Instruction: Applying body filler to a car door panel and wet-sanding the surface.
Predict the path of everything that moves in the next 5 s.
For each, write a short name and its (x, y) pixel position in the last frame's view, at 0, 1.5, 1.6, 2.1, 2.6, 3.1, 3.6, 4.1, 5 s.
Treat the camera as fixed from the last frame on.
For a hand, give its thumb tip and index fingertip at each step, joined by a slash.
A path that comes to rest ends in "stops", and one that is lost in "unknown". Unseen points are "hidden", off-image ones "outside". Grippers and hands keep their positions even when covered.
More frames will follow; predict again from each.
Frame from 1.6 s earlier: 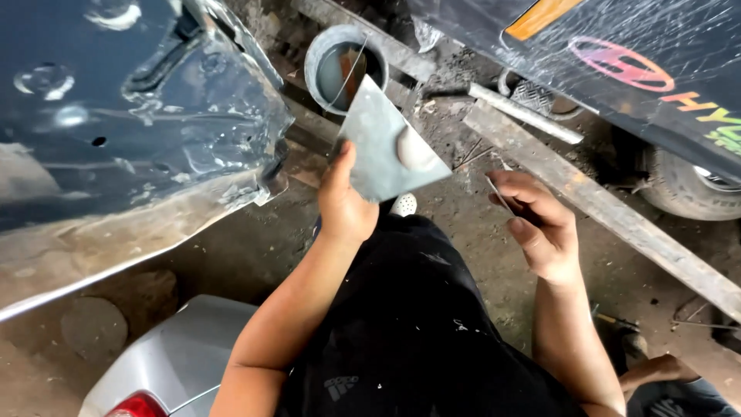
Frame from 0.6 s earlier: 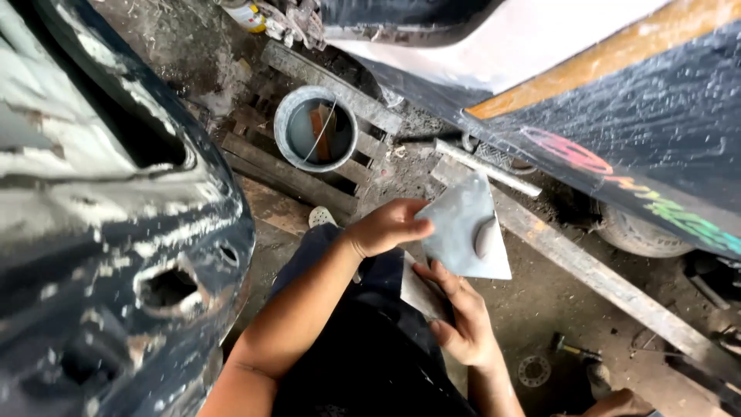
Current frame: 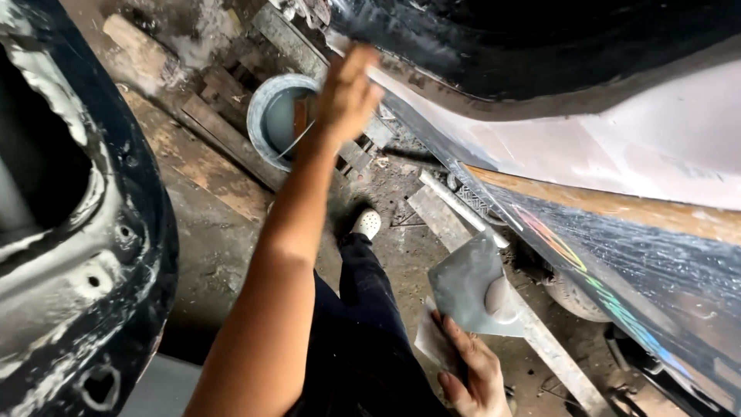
large metal putty spreader: (477, 290) (479, 275) (479, 278) (434, 297) outside (283, 384) outside outside outside
small metal putty spreader: (437, 338) (449, 325) (448, 327) (424, 359) outside outside outside outside (384, 413)
left hand: (377, 82)/(365, 54) (320, 77)/(289, 61) (298, 72)/(254, 47) (298, 258)/(257, 215) outside/(300, 380) (261, 416)/(282, 373) outside outside outside
right hand: (445, 374)/(451, 318) (458, 360)/(460, 310) (458, 362)/(459, 312) (440, 383)/(428, 342) outside outside outside outside outside/(384, 371)

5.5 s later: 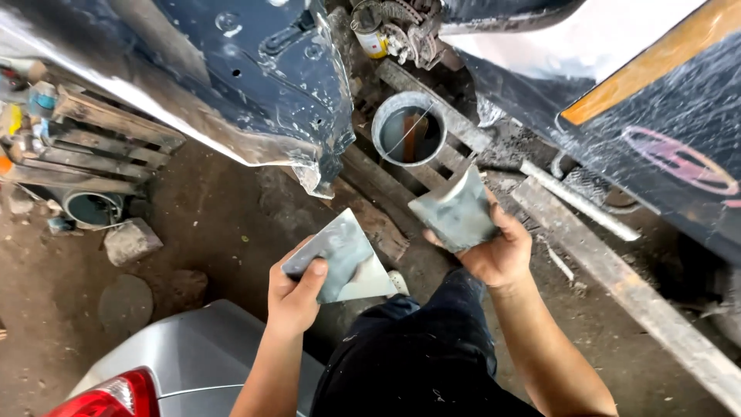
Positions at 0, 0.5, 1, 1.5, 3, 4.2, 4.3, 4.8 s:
large metal putty spreader: (339, 262) (309, 277) (288, 282) (280, 278) (382, 205) (355, 204) stops
small metal putty spreader: (456, 210) (373, 182) (309, 313) (338, 257) (462, 142) (331, 188) (336, 184) (326, 180)
left hand: (320, 264)/(329, 242) (286, 279)/(297, 259) (272, 293)/(278, 270) (272, 298)/(274, 284) (371, 206)/(374, 194) (349, 208)/(344, 190) (347, 209)/(343, 192) (340, 209)/(341, 195)
right hand: (497, 209)/(464, 178) (397, 225)/(360, 209) (346, 354)/(307, 331) (348, 309)/(320, 281) (473, 147)/(469, 133) (361, 180)/(338, 197) (364, 179)/(342, 193) (352, 174)/(333, 189)

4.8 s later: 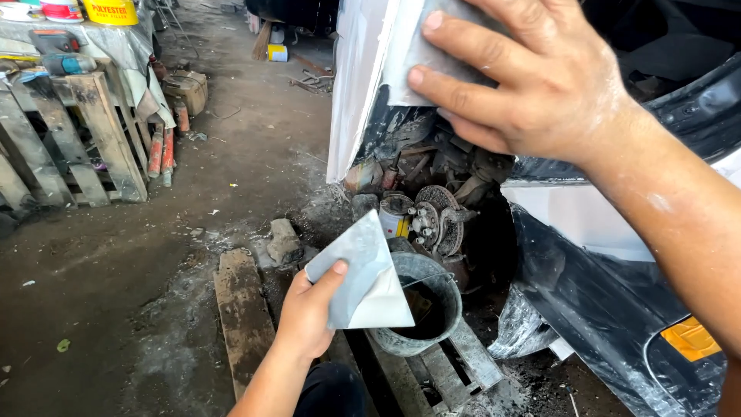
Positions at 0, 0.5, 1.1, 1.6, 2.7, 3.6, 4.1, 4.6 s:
large metal putty spreader: (361, 276) (361, 272) (361, 275) (353, 271) (363, 214) (363, 231) (384, 227) (366, 220)
small metal putty spreader: (428, 56) (414, 286) (431, 316) (460, 222) outside (452, 236) outside outside
left hand: (339, 265)/(353, 254) (345, 271)/(355, 252) (348, 269)/(352, 265) (341, 265)/(344, 257) (355, 204)/(354, 172) (355, 250)/(355, 233) (367, 230)/(355, 190) (352, 218)/(340, 182)
right hand: (466, 104)/(431, 74) (434, 341)/(410, 304) (448, 348)/(420, 330) (469, 261)/(444, 235) (507, 69)/(494, 2) (446, 293)/(438, 255) (521, 90)/(529, 28) outside

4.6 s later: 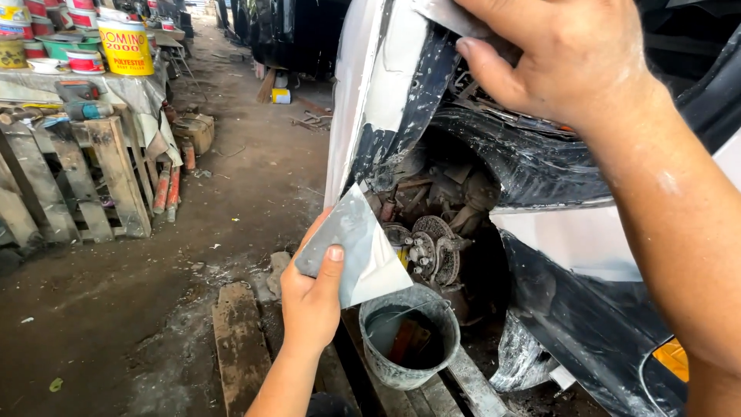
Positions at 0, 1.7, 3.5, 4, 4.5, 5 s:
large metal putty spreader: (353, 249) (316, 247) (326, 260) (317, 264) (328, 258) (334, 255)
small metal putty spreader: (454, 14) (430, 32) hidden hidden (450, 45) (433, 56)
left hand: (340, 247)/(330, 215) (294, 264)/(299, 244) (301, 256)/(309, 235) (290, 259)/(298, 240) (298, 257)/(307, 234) (304, 251)/(317, 225)
right hand: (491, 53)/(479, 7) (456, 68)/(447, 36) unknown

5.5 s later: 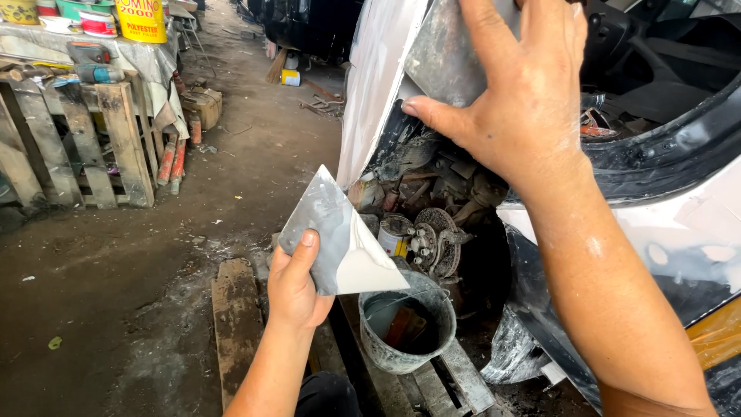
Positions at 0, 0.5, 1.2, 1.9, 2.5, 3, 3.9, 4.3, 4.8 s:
large metal putty spreader: (337, 240) (336, 239) (346, 239) (338, 232) (334, 244) (349, 270) (322, 228) (317, 223) (307, 222)
small metal putty spreader: (454, 52) (449, 63) (442, 77) (418, 129) (415, 245) (410, 282) (472, 50) (467, 61) (459, 66)
left hand: (309, 235)/(320, 210) (310, 235)/(318, 211) (319, 236)/(329, 212) (309, 227)/(320, 201) (309, 237)/(319, 220) (326, 258)/(341, 243) (294, 220)/(314, 200) (287, 209)/(306, 163) (277, 210)/(298, 171)
right hand: (437, 116)/outside (437, 129)/(448, 9) (416, 146)/(424, 39) (407, 187)/(395, 106) (433, 296)/(392, 224) (443, 309)/(400, 266) (473, 97)/outside (444, 118)/(439, 17) (444, 126)/(433, 40)

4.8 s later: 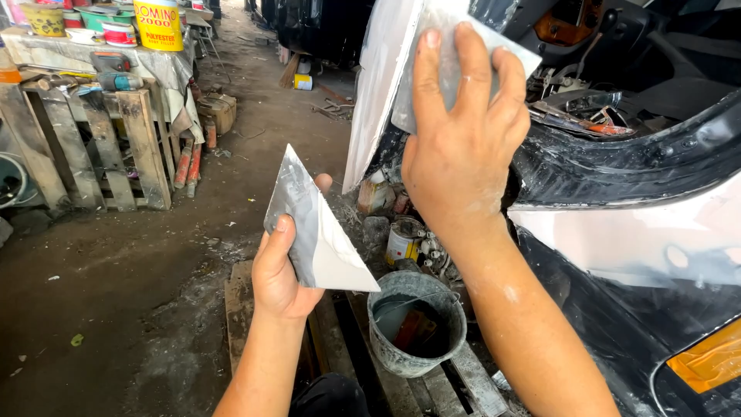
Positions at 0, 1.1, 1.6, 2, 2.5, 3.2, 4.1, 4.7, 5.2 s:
large metal putty spreader: (313, 228) (343, 270) (381, 295) (349, 279) (372, 309) (360, 287) (399, 269) (396, 271) (387, 268)
small metal putty spreader: (461, 72) (413, 292) (417, 283) (403, 317) (428, 327) (413, 326) (546, 39) (539, 70) (536, 90)
left hand: (283, 217)/(303, 178) (320, 269)/(326, 252) (376, 310)/(373, 288) (336, 296)/(337, 281) (355, 301)/(360, 287) (344, 300)/(340, 286) (386, 274)/(390, 253) (383, 273)/(389, 253) (377, 272)/(380, 252)
right hand: (447, 132)/(434, 47) (418, 318)/(397, 268) (426, 335)/(409, 297) (410, 372)/(391, 340) (425, 359)/(415, 319) (411, 374)/(400, 341) (581, 72)/(552, 50) (548, 119)/(524, 88) (545, 135)/(520, 104)

